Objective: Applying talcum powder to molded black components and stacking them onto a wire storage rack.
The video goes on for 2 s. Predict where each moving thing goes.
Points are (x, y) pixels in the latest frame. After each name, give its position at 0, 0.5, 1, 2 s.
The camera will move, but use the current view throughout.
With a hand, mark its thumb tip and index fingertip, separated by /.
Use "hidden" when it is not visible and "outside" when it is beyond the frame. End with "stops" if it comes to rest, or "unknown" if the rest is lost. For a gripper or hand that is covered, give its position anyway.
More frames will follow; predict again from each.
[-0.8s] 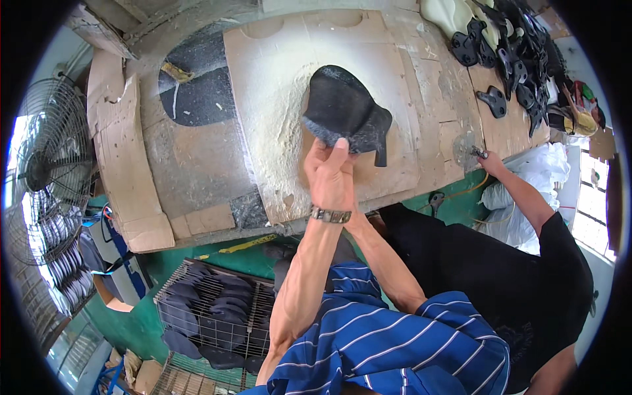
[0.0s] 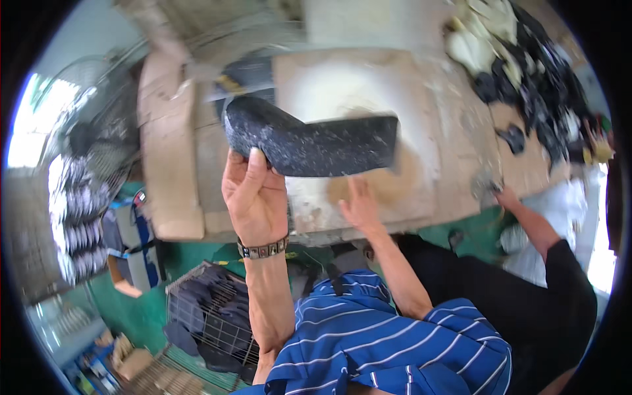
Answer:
black molded saddle-shaped component: (306, 144) (165, 327) outside (327, 365)
left hand: (253, 158)/(249, 132) (181, 359)/(167, 353) outside (337, 356)/(349, 356)
right hand: (343, 201)/(352, 177) (255, 284)/(250, 268) (254, 364)/(254, 352) (258, 360)/(254, 354)

